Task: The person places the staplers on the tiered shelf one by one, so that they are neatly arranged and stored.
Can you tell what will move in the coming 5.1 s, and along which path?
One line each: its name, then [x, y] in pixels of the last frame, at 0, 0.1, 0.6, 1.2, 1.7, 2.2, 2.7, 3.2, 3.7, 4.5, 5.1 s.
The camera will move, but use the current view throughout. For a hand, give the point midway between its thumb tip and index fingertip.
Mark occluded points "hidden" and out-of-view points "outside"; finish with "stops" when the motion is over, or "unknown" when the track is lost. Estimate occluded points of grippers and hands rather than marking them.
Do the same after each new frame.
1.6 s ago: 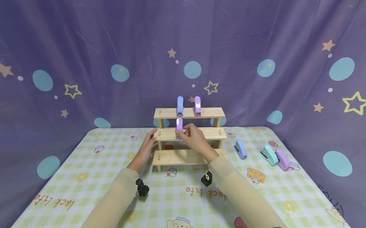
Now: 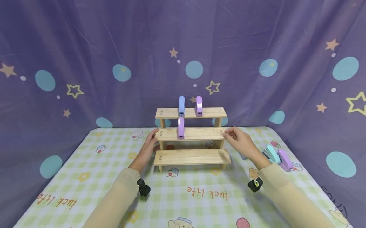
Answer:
blue stapler: [244, 156] [244, 156] [244, 156] [244, 156] [243, 149] [242, 149] [242, 149] [243, 149] [246, 144] [241, 132] [225, 129]
right hand: [220, 134] [223, 134] [237, 139] [240, 145] [240, 149] [239, 151] [239, 152] [239, 152] [242, 147] [237, 135] [222, 133]

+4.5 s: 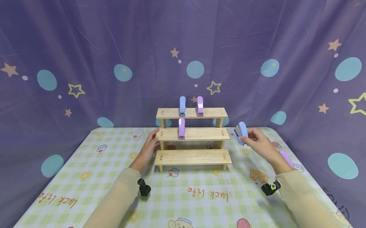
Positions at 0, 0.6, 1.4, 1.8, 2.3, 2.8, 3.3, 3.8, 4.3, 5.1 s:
blue stapler: [241, 133] [225, 130] [207, 128] [203, 127] stops
right hand: [238, 136] [223, 133] [203, 132] [199, 131] [198, 132] [198, 132] [197, 132] [197, 132] [198, 131] [212, 131]

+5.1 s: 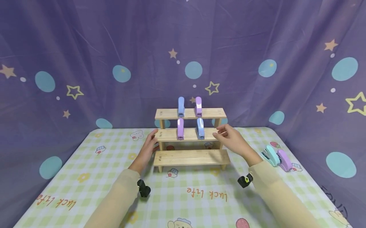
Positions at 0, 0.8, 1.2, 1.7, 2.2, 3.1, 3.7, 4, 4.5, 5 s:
purple stapler: [285, 160] [285, 160] [285, 160] [285, 160] [284, 160] [285, 160] [286, 159] [288, 156] [288, 148] [277, 146]
right hand: [211, 131] [252, 137] [274, 144] [283, 152] [282, 160] [279, 163] [282, 161] [286, 157] [285, 152] [274, 149]

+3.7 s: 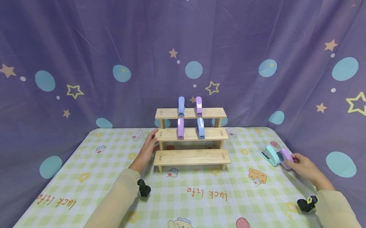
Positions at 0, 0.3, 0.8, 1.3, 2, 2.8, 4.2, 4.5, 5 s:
purple stapler: [287, 158] [289, 155] [289, 148] [277, 146] [254, 147] [219, 153] [184, 153] stops
right hand: [282, 161] [286, 157] [285, 152] [274, 149] [250, 151] [216, 156] [180, 157] stops

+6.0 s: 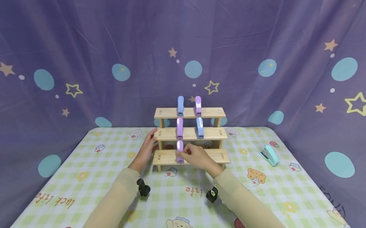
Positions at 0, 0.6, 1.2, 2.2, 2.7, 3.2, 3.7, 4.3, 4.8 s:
right hand: [176, 154] [177, 154] [189, 153] [236, 146] [263, 143] [269, 149] [268, 152] [268, 153] [267, 155]

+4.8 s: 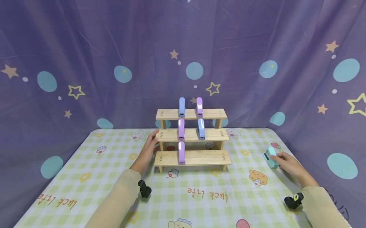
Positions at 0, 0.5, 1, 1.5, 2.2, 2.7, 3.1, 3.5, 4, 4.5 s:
mint green stapler: [272, 157] [270, 156] [268, 151] [259, 148] [239, 150] [222, 153] [210, 154] [204, 153] stops
right hand: [268, 157] [267, 155] [264, 150] [255, 148] [236, 150] [219, 154] [207, 154] [201, 154] stops

